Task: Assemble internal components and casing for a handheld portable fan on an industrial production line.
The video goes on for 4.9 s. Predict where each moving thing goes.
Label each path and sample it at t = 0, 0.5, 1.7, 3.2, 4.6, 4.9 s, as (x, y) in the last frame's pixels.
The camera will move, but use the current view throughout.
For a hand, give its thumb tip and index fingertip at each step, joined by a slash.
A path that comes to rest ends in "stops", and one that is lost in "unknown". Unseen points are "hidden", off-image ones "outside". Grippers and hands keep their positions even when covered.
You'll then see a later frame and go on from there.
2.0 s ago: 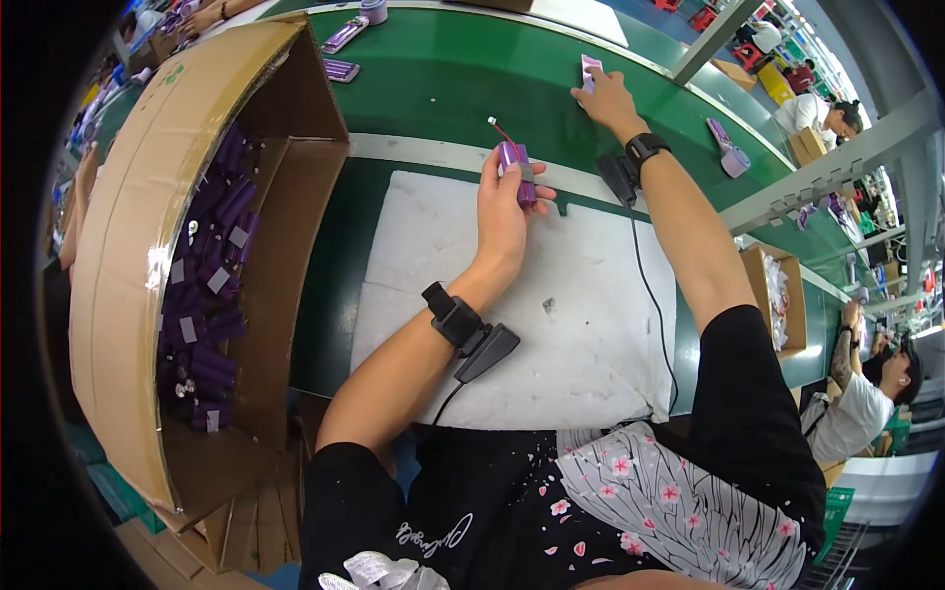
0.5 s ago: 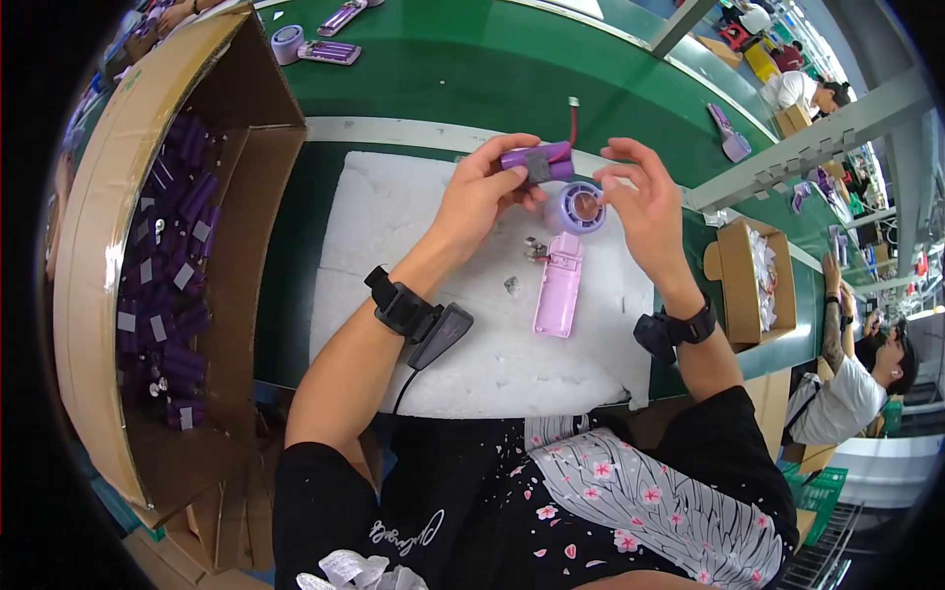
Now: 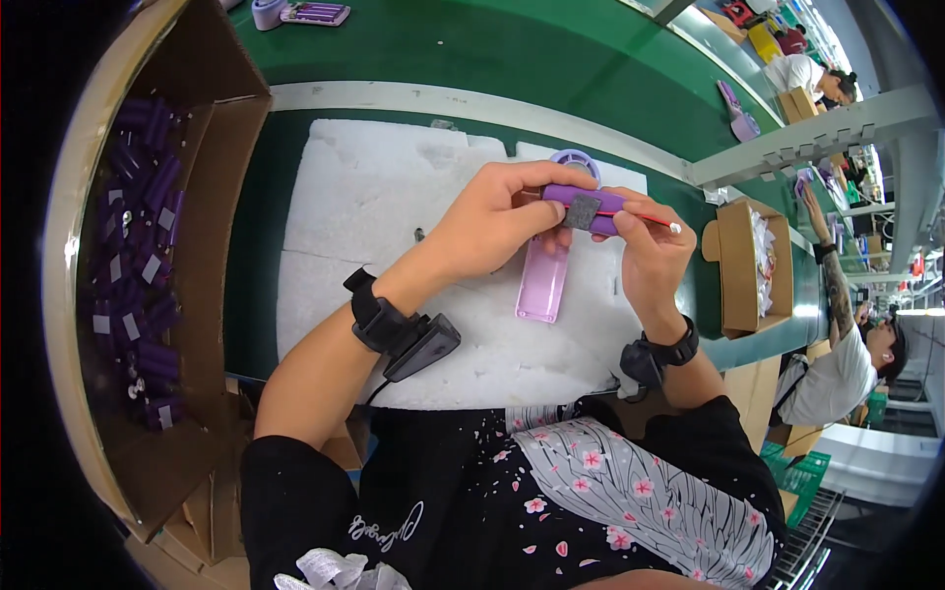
purple battery pack: (583, 209) (611, 194) (692, 194) (646, 218) (658, 220) (655, 202)
small green circuit board: (524, 222) (524, 222) (524, 222) (549, 221) (547, 202) (546, 200)
left hand: (555, 212)/(591, 191) (585, 187)/(619, 170) (654, 202)/(667, 163) (600, 203)/(615, 191) (624, 196)/(616, 193) (628, 194)/(619, 196)
right hand: (618, 218)/(620, 201) (643, 207)/(646, 199) (718, 155)/(701, 156) (622, 216)/(626, 203) (633, 207)/(634, 190) (630, 208)/(630, 195)

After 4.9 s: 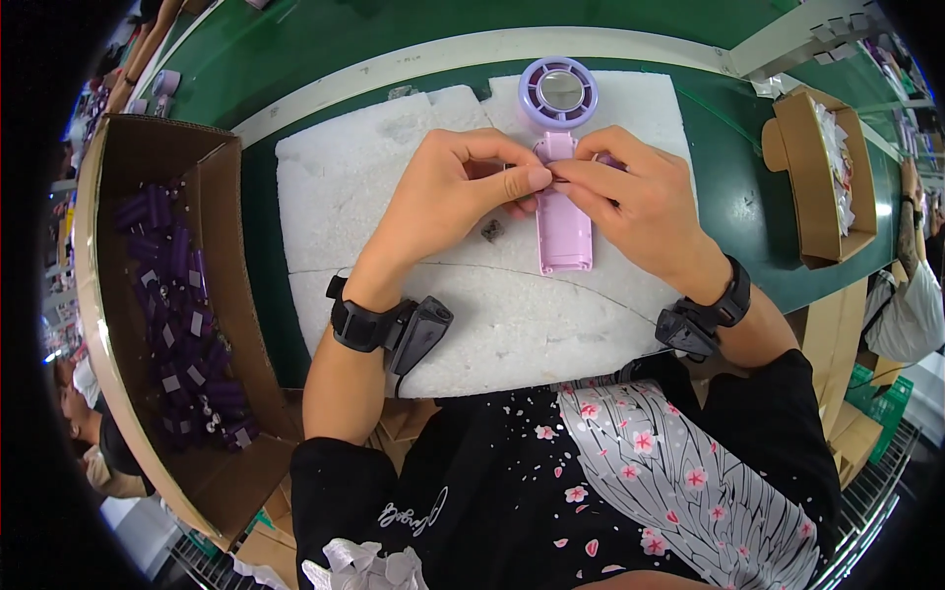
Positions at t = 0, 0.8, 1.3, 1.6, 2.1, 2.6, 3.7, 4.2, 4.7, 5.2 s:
purple battery pack: (608, 165) (617, 175) (616, 171) (619, 180) (610, 184) (606, 173) (604, 166) (618, 167) (625, 175) (618, 177)
small green circuit board: (523, 165) (525, 155) (532, 141) (537, 141) (554, 145) (556, 158) (561, 155) (564, 162) stops
left hand: (546, 177)/(545, 176) (529, 185)/(543, 147) (532, 180)/(529, 137) (535, 177)/(534, 133) (529, 172)/(555, 127) (525, 178)/(545, 139) (522, 173)/(538, 150) (537, 184)/(554, 147) (541, 177)/(557, 141) (541, 176)/(552, 145)
right hand: (572, 183)/(564, 168) (569, 178)/(563, 165) (571, 175)/(571, 165) (573, 176)/(571, 162) (570, 183)/(573, 166) (561, 176)/(566, 137) (562, 168)/(565, 132) (583, 170)/(589, 150) stops

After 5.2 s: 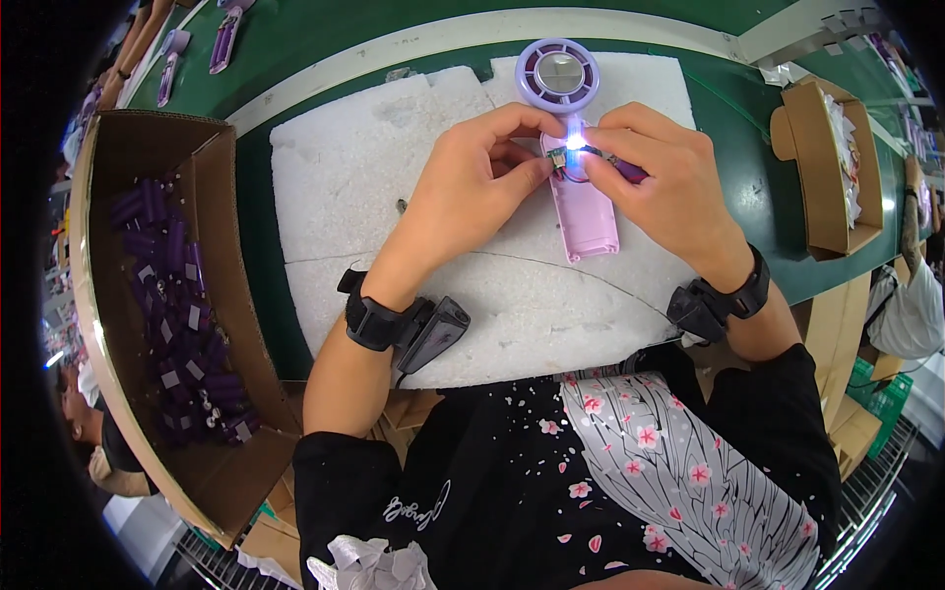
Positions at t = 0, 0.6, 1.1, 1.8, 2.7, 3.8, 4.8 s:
purple handheld fan casing: (574, 162) (574, 162) (574, 162) (574, 162) (574, 162) (574, 162) (535, 130)
purple battery pack: (628, 168) (630, 150) (632, 174) (626, 188) (627, 170) (596, 191) (560, 187)
small green circuit board: (570, 155) (556, 166) (557, 165) (557, 153) (532, 129) (544, 132) (541, 143)
left hand: (545, 166)/(557, 133) (529, 165)/(559, 144) (544, 172)/(558, 148) (538, 155)/(551, 131) (513, 153)/(543, 110) (531, 148)/(543, 111) (515, 148)/(540, 121)
right hand: (593, 161)/(590, 141) (572, 162)/(589, 147) (568, 167)/(581, 161) (586, 135)/(574, 134) (655, 253)/(571, 142) (613, 268)/(567, 130) (562, 251)/(560, 193)

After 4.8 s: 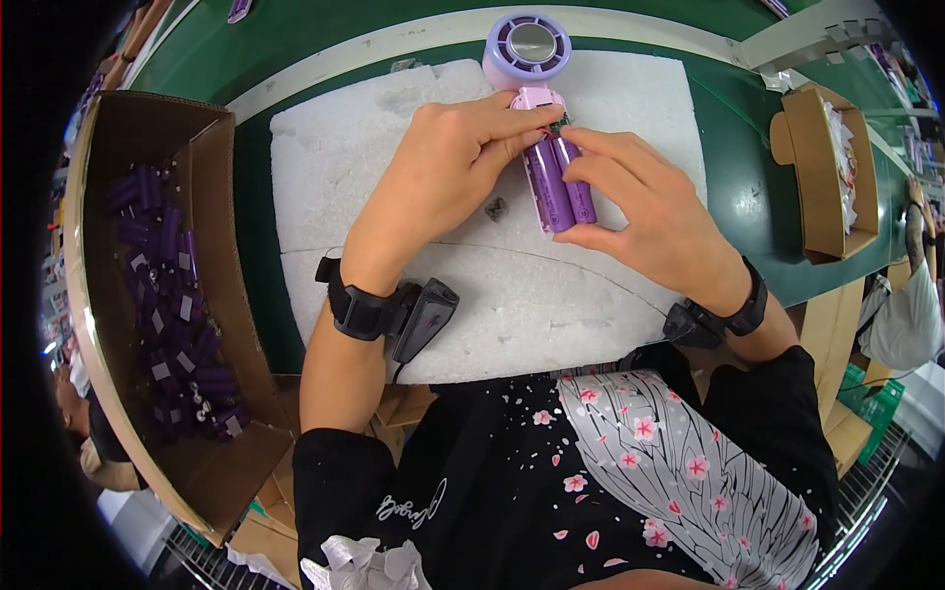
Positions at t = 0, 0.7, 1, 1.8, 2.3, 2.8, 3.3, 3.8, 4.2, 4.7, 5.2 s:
purple handheld fan casing: (542, 121) (544, 114) (556, 119) (562, 6) outside stops
purple battery pack: (560, 183) (574, 171) (625, 168) outside outside stops
purple handheld fan casing: hidden hidden outside outside outside outside outside outside (437, 242) (469, 212) (503, 181)
purple battery pack: hidden hidden hidden hidden hidden hidden hidden hidden hidden (159, 278) (125, 271)
small green circuit board: (555, 127) (557, 117) (597, 113) hidden hidden hidden hidden hidden hidden hidden hidden
small green circuit board: hidden hidden hidden hidden hidden hidden hidden hidden (321, 324) (391, 293) (410, 273)
left hand: (530, 130)/(554, 105) (552, 165)/(567, 101) (604, 163)/(611, 84) (568, 102)/(564, 38) (629, 35)/(626, 14) outside (376, 28)/(383, 23) (273, 202)/(294, 195) (262, 261)/(262, 237) (165, 285)/(152, 270) (167, 276)/(107, 283)
right hand: (571, 235)/(573, 175) (575, 205)/(590, 157) (619, 130)/(623, 105) (633, 67)/outside unknown

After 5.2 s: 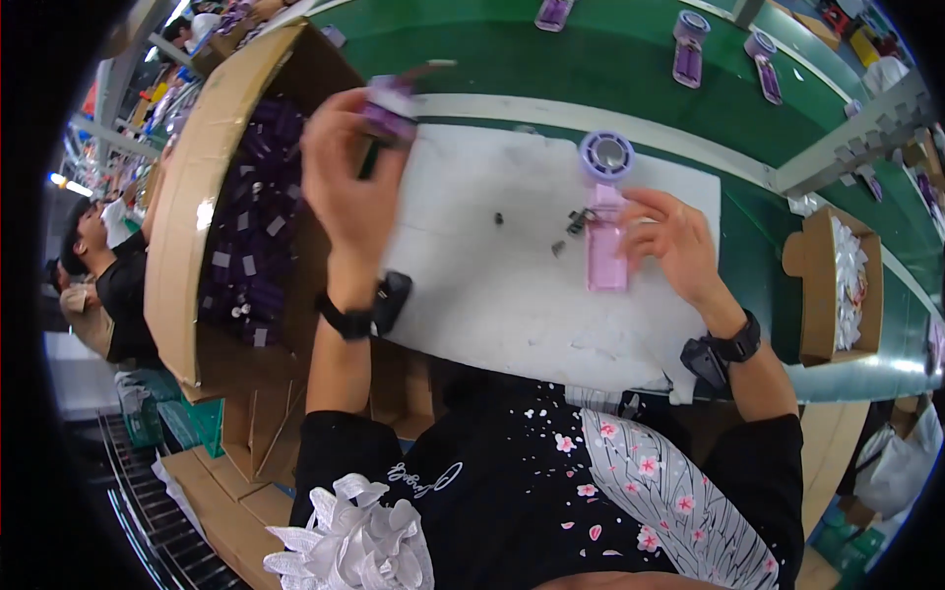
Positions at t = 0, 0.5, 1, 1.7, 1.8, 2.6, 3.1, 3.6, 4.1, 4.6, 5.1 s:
purple battery pack: (388, 111) (676, 203) (656, 219) (641, 229) (641, 232) (647, 234) (654, 234) (661, 234) stops
small green circuit board: (579, 221) (603, 195) (607, 209) (605, 212) (606, 214) (619, 212) (612, 209) (613, 211) (615, 213) (612, 210) (609, 207)
left hand: (415, 140)/(372, 104) (623, 222)/(625, 175) (613, 218)/(612, 203) (603, 221)/(607, 209) (602, 221)/(608, 210) (613, 218)/(632, 208) (616, 216)/(628, 206) (633, 216)/(632, 212) (630, 225)/(631, 215) (628, 217)/(626, 212) (625, 219)/(627, 208)
right hand: (654, 207)/(628, 199) (651, 199)/(659, 182) (637, 217)/(637, 199) (622, 224)/(624, 212) (621, 226)/(624, 215) (631, 228)/(638, 222) (633, 226)/(639, 224) (641, 231)/(643, 219) stops

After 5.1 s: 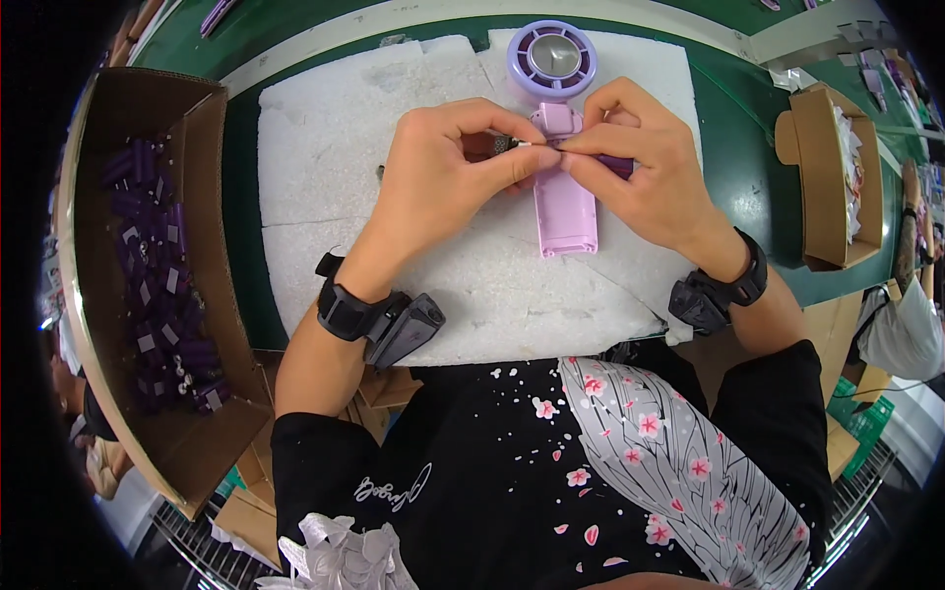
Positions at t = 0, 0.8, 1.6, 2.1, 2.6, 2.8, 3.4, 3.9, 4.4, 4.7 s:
purple battery pack: (616, 165) (616, 160) (623, 169) (621, 153) (635, 147) (632, 148) (634, 147) (643, 139) stops
small green circuit board: (508, 145) (525, 125) (550, 128) (564, 125) (586, 124) (586, 125) (579, 113) (575, 119) stops
left hand: (539, 160)/(540, 138) (519, 164)/(527, 115) (525, 152)/(552, 105) (528, 146)/(545, 105) (540, 145)/(560, 118) (540, 144)/(557, 118) (559, 142)/(564, 96) (555, 145)/(564, 98) (554, 147)/(559, 102) (550, 139)/(560, 99)
right hand: (574, 162)/(571, 150) (572, 169)/(573, 157) (575, 164)/(575, 150) (571, 145)/(569, 100) (585, 142)/(592, 102) (585, 139)/(592, 103) (595, 125)/(605, 101) (597, 128)/(600, 104) (591, 127)/(591, 103) (590, 127)/(590, 102)

